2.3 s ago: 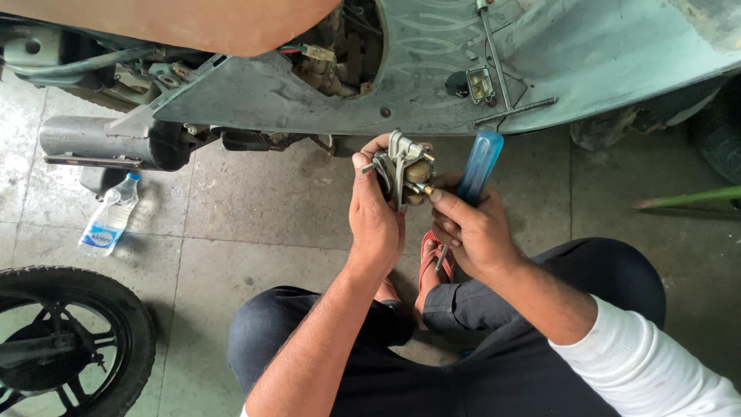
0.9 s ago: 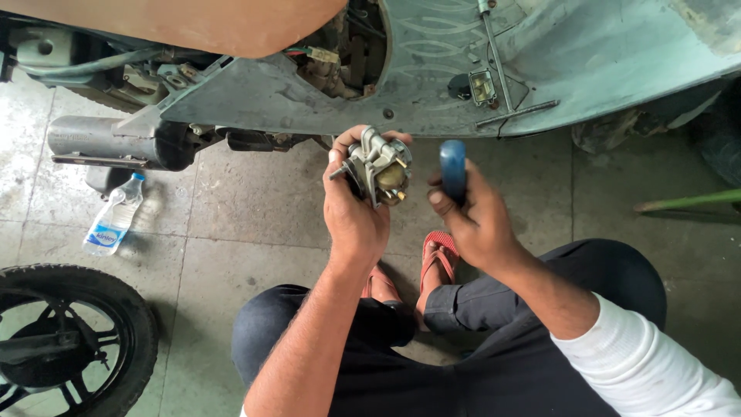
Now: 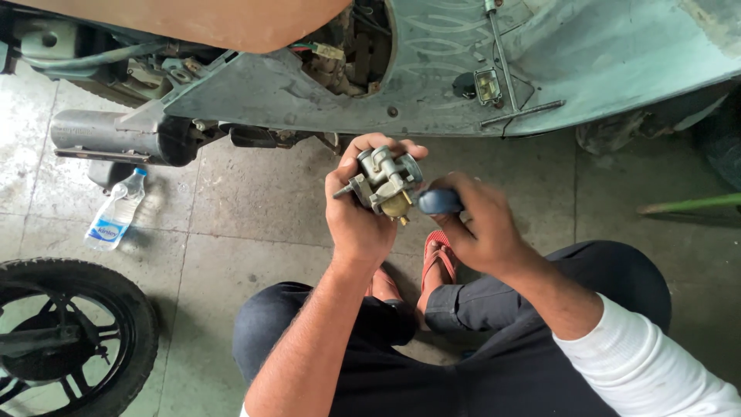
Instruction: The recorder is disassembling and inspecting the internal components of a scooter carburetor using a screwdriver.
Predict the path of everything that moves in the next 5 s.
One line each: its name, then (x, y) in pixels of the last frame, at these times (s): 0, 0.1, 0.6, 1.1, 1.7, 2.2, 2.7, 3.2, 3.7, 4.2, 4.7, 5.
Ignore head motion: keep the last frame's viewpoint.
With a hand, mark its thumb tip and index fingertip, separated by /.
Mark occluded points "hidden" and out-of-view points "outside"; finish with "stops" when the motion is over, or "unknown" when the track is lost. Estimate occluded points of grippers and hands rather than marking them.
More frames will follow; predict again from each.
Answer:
silver carburetor body: (381, 181) (381, 178) (382, 178) (393, 175) (403, 177) (405, 177) (393, 175) (381, 175) (368, 171) stops
blue-handled screwdriver: (441, 202) (465, 182) (465, 197) (491, 200) (493, 191) (493, 191) (516, 140) (437, 172) (446, 169) (423, 198) (433, 186) (440, 181)
tan twin carburetor float: (394, 204) (394, 202) (386, 192) (399, 180) (416, 184) (419, 185) (406, 188) (385, 180) (374, 176) (376, 186) stops
left hand: (350, 160)/(387, 145) (350, 160)/(385, 146) (357, 156)/(385, 148) (360, 159)/(390, 148) (365, 157)/(399, 152) (367, 159)/(401, 153) (357, 153)/(389, 152) (348, 154)/(373, 146) (335, 154)/(361, 139) (331, 155)/(359, 145) stops
right hand: (430, 209)/(435, 190) (436, 198)/(445, 185) (433, 203)/(441, 200) (441, 204)/(440, 193) (442, 202)/(439, 197) (443, 205)/(445, 201) (483, 178)/(490, 141) (445, 191)/(442, 151) (438, 198)/(441, 166) (427, 210)/(425, 179) (427, 209)/(433, 179) (433, 207)/(434, 181)

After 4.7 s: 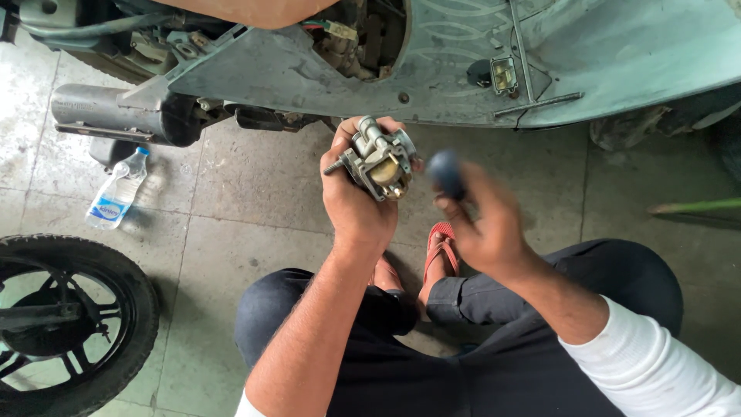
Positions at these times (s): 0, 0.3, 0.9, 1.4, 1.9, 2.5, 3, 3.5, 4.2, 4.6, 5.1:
silver carburetor body: (377, 160) (375, 159) (404, 165) (413, 168) (407, 168) (383, 159) (385, 151) (385, 150) (418, 165) (427, 167) (435, 169)
blue-handled screwdriver: (446, 175) (454, 170) (495, 179) (499, 179) (494, 181) (516, 151) (466, 84) (488, 65) (480, 195) (481, 198) (502, 199)
tan twin carburetor float: (384, 174) (384, 173) (419, 173) (425, 176) (417, 173) (388, 162) (391, 155) (390, 154) (425, 166) (437, 170) (434, 172)
steel screwdriver shaft: hidden hidden hidden (439, 234) (454, 224) (471, 213) hidden hidden hidden hidden hidden
tiny metal float pin: hidden hidden hidden hidden hidden (463, 144) hidden hidden (451, 87) stops
left hand: (340, 139)/(370, 129) (338, 140)/(367, 130) (369, 145)/(399, 142) (377, 147)/(408, 145) (379, 152)/(403, 140) (348, 146)/(370, 131) (347, 139)/(385, 124) (348, 139)/(384, 120) (378, 144)/(422, 129) (387, 146)/(428, 137) (391, 145)/(435, 135)
right hand: (439, 199)/(447, 167) (445, 196)/(448, 169) (443, 193)/(442, 184) (450, 191)/(450, 186) (447, 192)/(447, 186) (469, 157)/(471, 157) (466, 94)/(475, 93) (470, 84)/(477, 75) (431, 200)/(432, 119) (440, 202)/(433, 125) (449, 204)/(461, 120)

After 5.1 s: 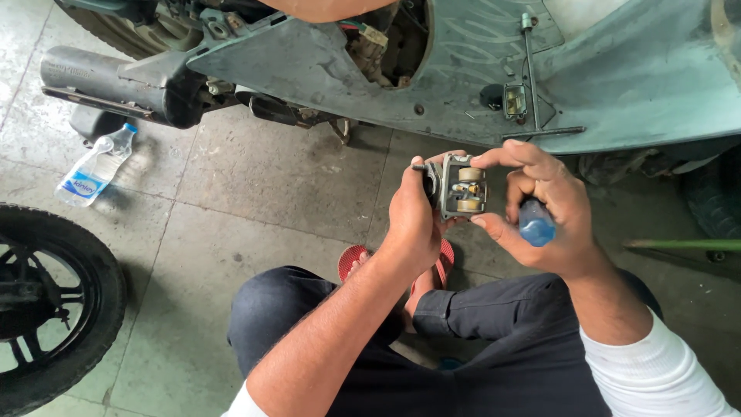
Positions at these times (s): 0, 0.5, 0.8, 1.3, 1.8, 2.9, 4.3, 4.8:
silver carburetor body: (456, 188) (461, 193) (463, 199) (461, 205) (485, 214) (469, 207) (464, 203) (463, 200)
blue-handled screwdriver: (535, 222) (619, 208) (647, 217) (657, 213) (652, 208) (651, 176) (637, 171) (637, 162)
tan twin carburetor float: (470, 190) (529, 187) (553, 204) (569, 208) (589, 206) (623, 201) (587, 184) (581, 169)
steel screwdriver shaft: hidden (501, 206) (514, 216) (514, 215) hidden (498, 265) (495, 254) (499, 242)
left hand: (416, 160)/(460, 155) (427, 153)/(483, 153) (431, 151)/(490, 157) (434, 155)/(492, 162) (449, 159)/(496, 177) (436, 160)/(481, 175) (428, 158)/(477, 171) (429, 158)/(473, 170)
right hand: (477, 222)/(508, 144) (538, 221)/(604, 108) (567, 229)/(629, 113) (589, 238)/(636, 119) (595, 230)/(648, 111) (645, 208)/(630, 131) (629, 192)/(604, 176) (623, 177)/(599, 164)

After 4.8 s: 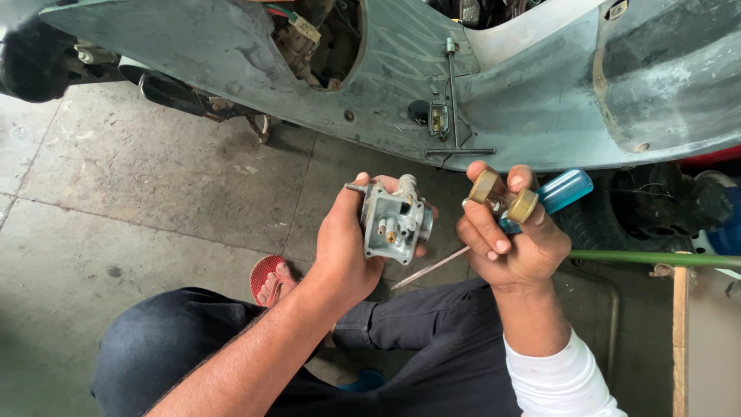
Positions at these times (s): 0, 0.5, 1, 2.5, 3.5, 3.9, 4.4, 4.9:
silver carburetor body: (395, 221) (398, 225) (370, 197) (354, 185) (362, 179) (341, 168) (346, 172) (333, 143)
blue-handled screwdriver: (552, 197) (544, 191) (570, 175) (414, 113) (382, 259) (388, 259) (356, 272) (438, 167)
tan twin carburetor float: (502, 197) (509, 173) (511, 145) hidden (401, 120) stops
steel screwdriver shaft: (431, 268) (433, 273) (458, 220) hidden hidden hidden hidden (410, 253)
left hand: (361, 175)/(405, 191) (363, 178)/(405, 193) (329, 157)/(367, 162) (311, 138)/(374, 145) (329, 155)/(372, 150) (307, 145)/(346, 134) (310, 147)/(352, 138) (293, 135)/(333, 101)
right hand: (541, 210)/(522, 196) (546, 185)/(515, 180) (530, 169)/(535, 152) (393, 120)/(411, 105) (369, 243)/(366, 207) (372, 246)/(367, 198) (350, 268)/(334, 218) (432, 197)/(422, 155)

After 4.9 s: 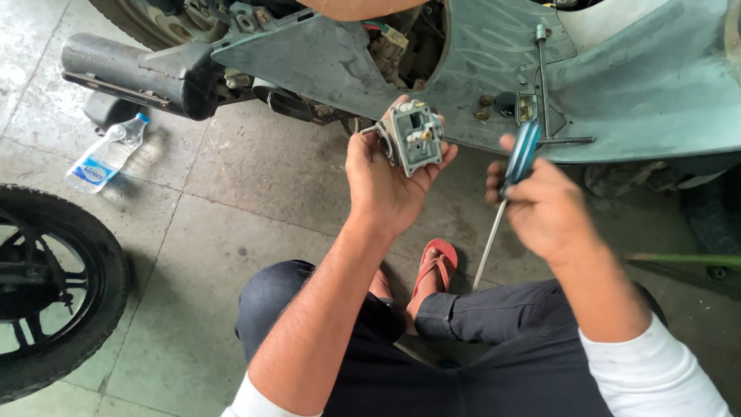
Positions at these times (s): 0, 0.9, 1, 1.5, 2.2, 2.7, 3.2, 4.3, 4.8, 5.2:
silver carburetor body: (411, 134) (385, 108) (375, 114) (374, 121) (413, 131) (452, 102) (469, 97) (472, 103) stops
blue-handled screwdriver: (522, 154) (416, 193) (414, 193) (423, 195) (505, 146) (521, 138) (519, 135) (449, 204) (449, 199) (448, 193)
steel screwdriver shaft: (490, 243) hidden hidden hidden hidden hidden hidden (505, 187) (496, 187) (498, 179)
left hand: (375, 129)/(412, 94) (346, 115)/(396, 112) (339, 117)/(383, 104) (340, 123)/(380, 110) (389, 113)/(400, 110) (464, 108)/(442, 88) (471, 104)/(450, 74) (451, 217)/(434, 206) (449, 211)/(433, 200) (448, 207)/(433, 195)
right hand: (514, 186)/(504, 143) (441, 222)/(431, 189) (440, 219)/(438, 200) (458, 212)/(473, 224) (532, 171)/(547, 180) (547, 165)/(551, 166) (546, 163)/(550, 167) (638, 193)/(659, 180) (699, 218)/(726, 199) (513, 241)/(518, 232)

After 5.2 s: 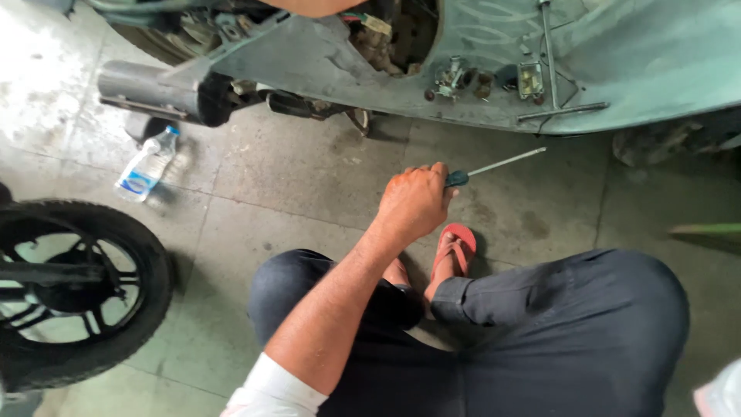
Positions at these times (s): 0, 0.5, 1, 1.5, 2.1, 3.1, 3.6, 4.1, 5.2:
blue-handled screwdriver: (454, 180) (453, 183) (455, 189) (442, 180) (438, 173) (426, 161) (425, 157) (432, 178) (419, 152)
metal T-handle socket wrench: (550, 60) (550, 60) (550, 60) (551, 68) (560, 67) (468, 155) (623, 102) hidden hidden
steel screwdriver shaft: (506, 161) (506, 165) (509, 168) (498, 151) (488, 121) (472, 99) (473, 77) (483, 108) (474, 166)
left hand: (454, 194)/(438, 183) (451, 195)/(435, 185) (457, 201)/(440, 192) (446, 191)/(430, 183) (448, 176)/(425, 183) (439, 168)/(420, 172) (441, 161)/(419, 172) (450, 172)/(441, 156) (432, 166)/(422, 142)
right hand: (514, 227)/(517, 217) (553, 236)/(556, 227) (677, 59)/(692, 19) (568, 96)/(574, 76) (559, 105)/(572, 85) (488, 186)/(490, 165) (597, 142)/(592, 132) (650, 240)/(648, 237) (506, 186)/(501, 173)

